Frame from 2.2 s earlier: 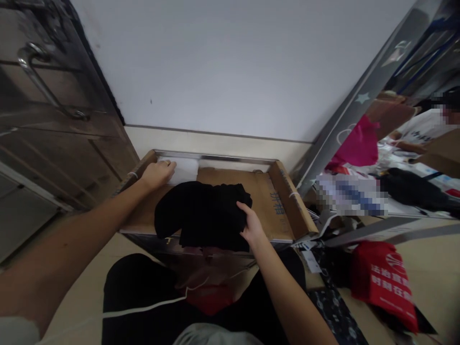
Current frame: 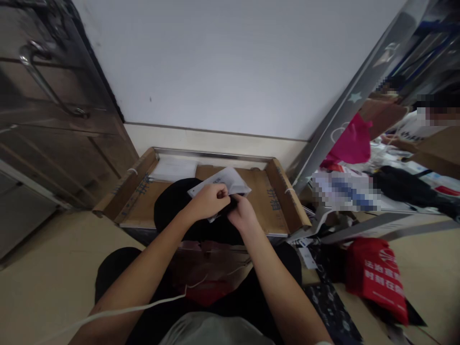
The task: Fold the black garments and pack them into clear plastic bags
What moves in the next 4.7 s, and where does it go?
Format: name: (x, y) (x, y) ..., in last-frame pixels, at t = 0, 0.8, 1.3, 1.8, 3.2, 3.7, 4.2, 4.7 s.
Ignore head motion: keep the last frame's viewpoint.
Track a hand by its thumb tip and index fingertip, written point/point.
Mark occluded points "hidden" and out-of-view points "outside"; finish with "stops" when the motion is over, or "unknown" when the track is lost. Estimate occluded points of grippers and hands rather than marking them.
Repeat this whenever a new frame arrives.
black garment: (229, 207) (215, 202) (218, 202) (223, 205) (214, 195) hidden hidden hidden
frosted plastic zip bag: (223, 183) (216, 206) (220, 201) (226, 204) (214, 195) (208, 197) (202, 190) (216, 183)
left hand: (228, 199)/(225, 202) (215, 188)/(213, 191) (211, 195)/(219, 189) (215, 202)/(216, 201) (195, 186)/(194, 184) (202, 192)/(202, 194) (180, 187)/(177, 189) (189, 188)/(189, 189)
right hand: (225, 194)/(225, 190) (243, 206)/(250, 181) (241, 190)/(242, 194) (242, 194)/(241, 195) (231, 184)/(231, 174) (207, 190)/(203, 192) (223, 195)/(220, 196) (246, 199)/(241, 199)

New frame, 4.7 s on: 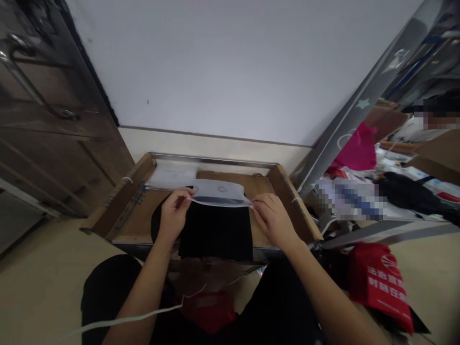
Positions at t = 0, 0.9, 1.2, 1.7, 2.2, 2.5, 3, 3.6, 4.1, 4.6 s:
frosted plastic zip bag: (220, 194) (233, 198) (229, 200) (226, 204) (221, 206) (220, 211) (235, 198) (266, 190) (263, 189) (262, 191)
left hand: (191, 200)/(191, 201) (222, 203)/(226, 193) (221, 203)/(226, 192) (221, 203)/(226, 193) (217, 201)/(221, 196) (204, 195)/(210, 193) (192, 191)/(195, 187) (195, 192)/(198, 189) (195, 192)/(199, 190) (185, 192)/(188, 186)
right hand: (253, 212)/(247, 211) (226, 203)/(226, 191) (225, 203)/(226, 191) (225, 203)/(226, 192) (224, 203)/(226, 192) (219, 201)/(223, 192) (238, 187)/(240, 183) (247, 192)/(245, 185) (247, 190)/(245, 181) (241, 195)/(236, 183)

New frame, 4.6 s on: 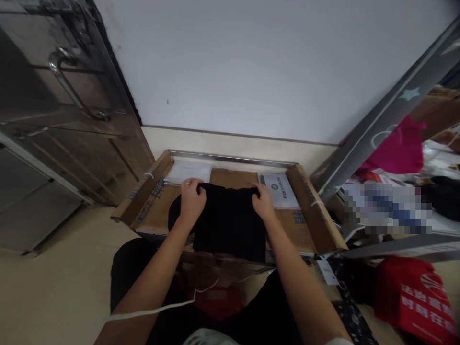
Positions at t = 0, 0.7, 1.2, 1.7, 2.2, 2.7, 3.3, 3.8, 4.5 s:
left hand: (200, 189)/(203, 184) (185, 193)/(184, 196) (210, 193)/(215, 185) (218, 190)/(219, 186) (218, 186)/(215, 183) (207, 174)/(207, 171) (198, 211)/(199, 217) (207, 204)/(209, 200) (213, 199)/(220, 188)
right hand: (255, 194)/(250, 182) (259, 193)/(255, 184) (258, 193)/(255, 187) (259, 193)/(255, 188) (260, 190)/(258, 187) (267, 182)/(267, 177) (261, 231)/(250, 231) (229, 232)/(219, 235) (266, 210)/(265, 205)

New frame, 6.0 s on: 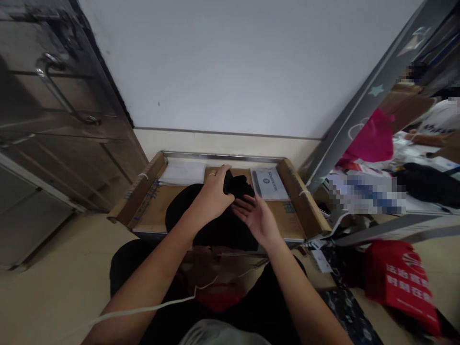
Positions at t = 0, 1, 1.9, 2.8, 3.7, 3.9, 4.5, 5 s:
black garment: (239, 194) (236, 205) (237, 202) (243, 199) (245, 204) (245, 203) (237, 197) (225, 211)
frosted plastic zip bag: (183, 172) (183, 172) (203, 155) (221, 194) (226, 191) (239, 189) (230, 202) (225, 208)
left hand: (229, 195)/(233, 167) (204, 179)/(210, 175) (202, 168)/(204, 166) (226, 197)/(229, 194) (245, 193)/(245, 193) (245, 197)/(246, 197) (230, 185)/(233, 182) (232, 197)/(235, 198)
right hand: (256, 195)/(248, 196) (244, 204)/(241, 203) (239, 205)/(241, 193) (235, 207)/(240, 192) (242, 192)/(239, 187) (243, 189)/(242, 184) (261, 211)/(266, 187) (247, 207)/(251, 201)

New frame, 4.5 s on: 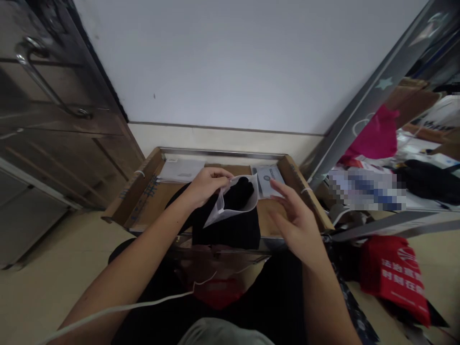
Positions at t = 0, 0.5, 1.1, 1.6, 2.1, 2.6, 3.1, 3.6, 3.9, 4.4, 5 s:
black garment: (238, 195) (225, 209) (229, 207) (232, 205) (233, 190) hidden hidden hidden hidden hidden hidden
frosted plastic zip bag: (232, 201) (227, 209) (234, 212) (232, 214) (231, 199) (221, 202) (215, 209) (219, 182) (225, 197) (228, 196) (229, 196)
left hand: (230, 183)/(234, 180) (233, 195)/(235, 196) (241, 200)/(237, 202) (207, 211)/(210, 206) (208, 190)/(209, 188) (215, 197)/(219, 196) (213, 196)/(214, 201) (187, 179)/(188, 179) (198, 198)/(202, 203) (229, 189)/(231, 182) (226, 194)/(229, 184)
right hand: (264, 210)/(269, 184) (249, 205)/(253, 199) (250, 201)/(252, 204) (265, 200)/(268, 204) (261, 188)/(261, 188) (219, 197)/(212, 195) (224, 200)/(219, 203) (257, 190)/(252, 191) (252, 210)/(246, 205) (231, 192)/(232, 183) (231, 197)/(233, 184)

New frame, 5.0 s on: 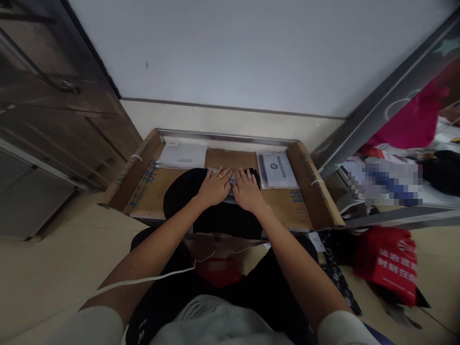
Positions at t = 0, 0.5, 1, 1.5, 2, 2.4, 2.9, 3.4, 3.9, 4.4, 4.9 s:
frosted plastic zip bag: (232, 185) (231, 185) (231, 191) (247, 187) (274, 170) (276, 167) stops
black garment: (223, 214) (223, 214) (223, 214) (223, 214) (223, 214) (223, 214) (223, 214) (223, 214) (223, 206) (219, 202) (223, 206)
left hand: (229, 183)/(233, 172) (228, 184)/(233, 173) (216, 175)/(213, 164) (204, 167)/(210, 167) (206, 168)/(212, 172) (207, 169)/(213, 174) (207, 169)/(212, 175) (208, 170)/(213, 176) (199, 174)/(202, 171) (180, 184)/(178, 184) (213, 182)/(209, 178)
right hand: (234, 185)/(237, 172) (234, 185)/(237, 172) (232, 177)/(238, 171) (259, 169)/(260, 172) (252, 173)/(259, 160) (258, 170)/(266, 156) (259, 173)/(268, 155) (260, 169)/(269, 156) (249, 175)/(244, 165) unknown

